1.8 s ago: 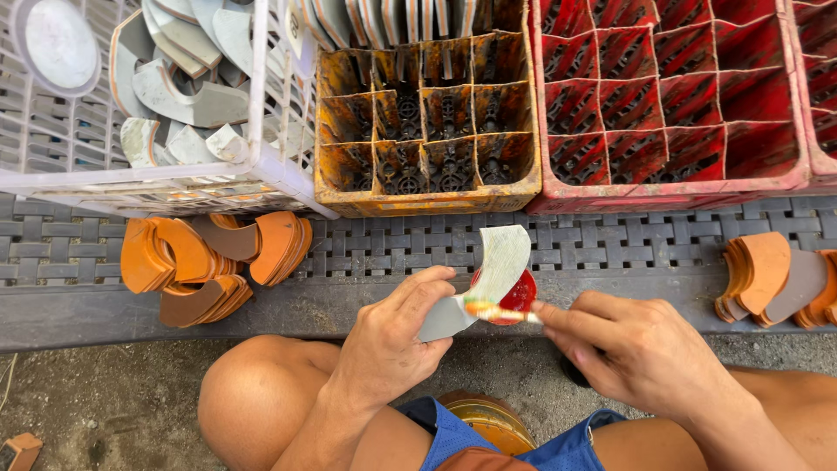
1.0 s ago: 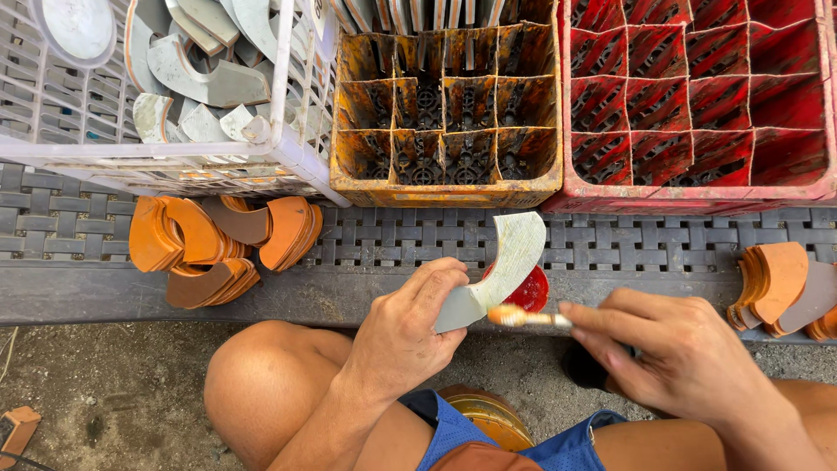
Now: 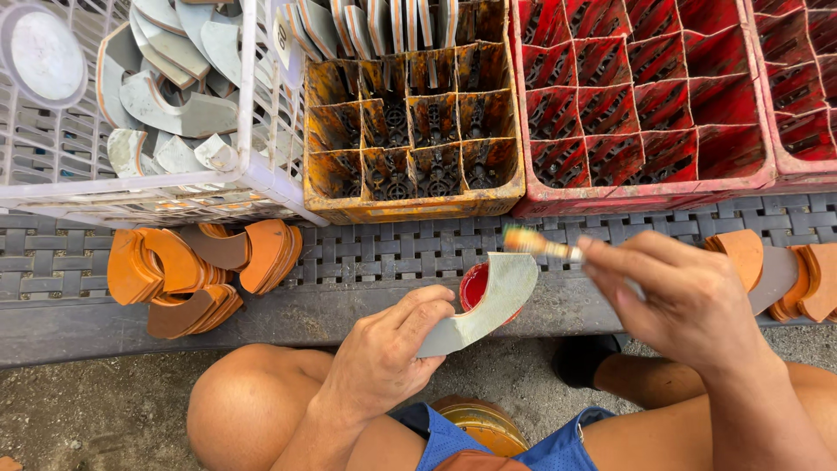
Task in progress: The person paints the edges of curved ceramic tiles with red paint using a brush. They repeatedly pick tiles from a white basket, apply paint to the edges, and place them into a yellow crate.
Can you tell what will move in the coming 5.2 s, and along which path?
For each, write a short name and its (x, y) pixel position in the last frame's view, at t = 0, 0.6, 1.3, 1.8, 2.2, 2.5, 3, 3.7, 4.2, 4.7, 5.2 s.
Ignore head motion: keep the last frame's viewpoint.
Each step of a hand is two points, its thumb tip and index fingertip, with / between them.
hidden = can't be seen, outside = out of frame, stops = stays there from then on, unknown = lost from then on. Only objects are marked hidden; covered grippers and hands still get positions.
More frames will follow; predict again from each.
green and white toothbrush: (573, 253) outside (802, 188) (810, 198) (769, 207) (763, 201) (708, 210) (652, 215) (655, 221) (647, 231) (565, 294)
curved grey tile: (492, 311) (444, 281) outside outside (506, 12) (500, 24) stops
curved grey tile: hidden hidden hidden hidden hidden hidden hidden hidden hidden (178, 96) (426, 321)
left hand: (440, 348)/(445, 311) (404, 322)/(400, 288) (475, 38)/outside outside outside/(482, 15) outside (429, 204)/(417, 178) (334, 248)/(318, 229) (198, 199)/(192, 185) (103, 96)/(86, 114) (427, 357)/(381, 324)
right hand: (594, 278)/(581, 249) (783, 229)/(791, 211) (795, 214)/(816, 181) (814, 220)/(831, 186) (768, 237)/(781, 197) (761, 232)/(772, 193) (714, 235)/(725, 200) (653, 238)/(657, 211) (655, 242)/(665, 228) (642, 253)/(651, 233) (583, 316)/(583, 293)

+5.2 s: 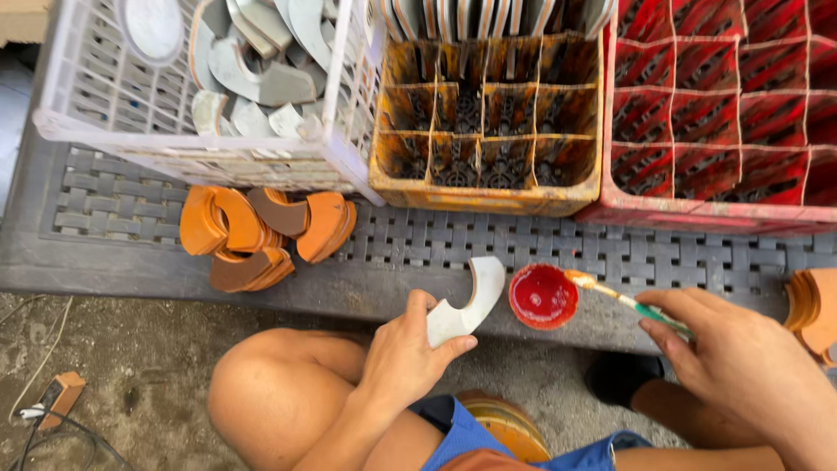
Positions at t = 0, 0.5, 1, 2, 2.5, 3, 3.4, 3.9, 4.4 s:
green and white toothbrush: (628, 302) (625, 303) (583, 327) (571, 383) (588, 280) (561, 307) (580, 285) (555, 275) (606, 259)
curved grey tile: (476, 306) (389, 259) (446, 265) (451, 257) (508, 290) (506, 291) (502, 281) (484, 270) (483, 266)
left hand: (473, 342)/(431, 302) (426, 310)/(408, 292) (450, 311)/(455, 316) (474, 303)/(477, 314) (511, 333)/(520, 351) (511, 337)/(522, 352) (509, 336)/(523, 346) (494, 329)/(513, 332) (492, 323)/(510, 332)
right hand: (646, 328)/(649, 304) (641, 334)/(644, 301) (596, 345)/(597, 327) (599, 391)/(590, 389) (607, 321)/(603, 290) (583, 337)/(572, 302) (589, 314)/(596, 281) (564, 313)/(573, 281) (604, 288)/(613, 260)

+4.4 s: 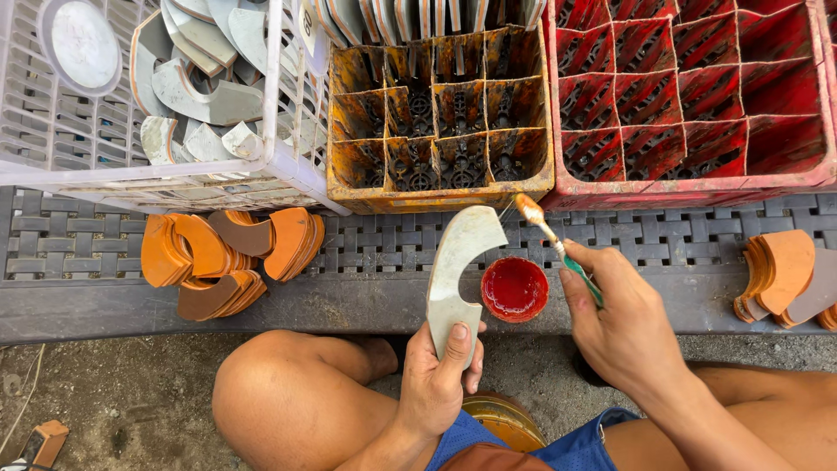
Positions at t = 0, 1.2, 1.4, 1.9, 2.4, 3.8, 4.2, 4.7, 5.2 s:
green and white toothbrush: (560, 249) (541, 311) (583, 291) (580, 274) (555, 297) (597, 257) (606, 255) (586, 278) (597, 301)
curved grey tile: (447, 271) (487, 279) (502, 291) (501, 290) (499, 296) (501, 298) (515, 328) stops
left hand: (461, 325)/(482, 332) (489, 335)/(458, 294) (493, 337)/(453, 290) (485, 336)/(453, 296) (489, 345)/(445, 296) (484, 352)/(440, 301) (489, 378)/(449, 317) stops
right hand: (562, 277)/(566, 249) (568, 332)/(553, 302) (599, 314)/(588, 281) (597, 303)/(587, 265) (589, 328)/(566, 295) (629, 297)/(607, 263) (645, 285)/(618, 256) (636, 296)/(605, 268) (641, 312)/(607, 281)

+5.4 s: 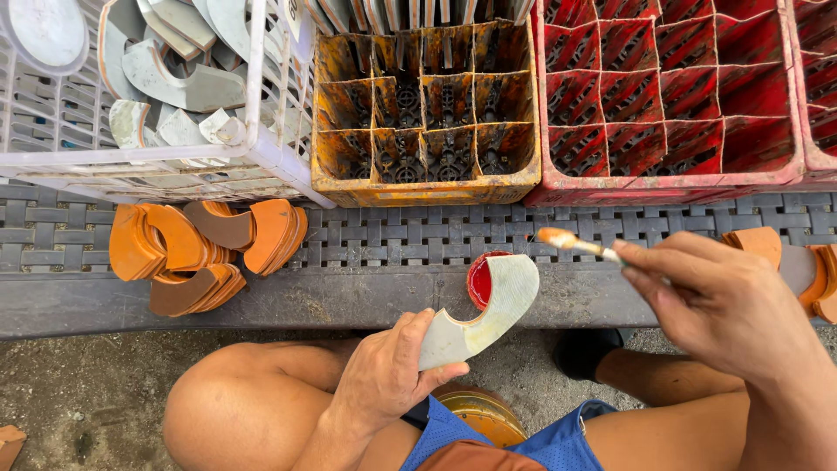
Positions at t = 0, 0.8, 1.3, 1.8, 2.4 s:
green and white toothbrush: (609, 254) (608, 263) (578, 250) (553, 284) (663, 226)
curved grey tile: (492, 323) (478, 311) (499, 332) (484, 314) (415, 233)
left hand: (464, 372)/(426, 312) (457, 364)/(415, 304) (466, 379)/(431, 318) (460, 361)/(420, 305) (388, 294)/(402, 271)
right hand: (641, 282)/(620, 254) (634, 295)/(616, 261) (603, 284)/(593, 256) (571, 309)/(560, 279) (670, 245)/(675, 216)

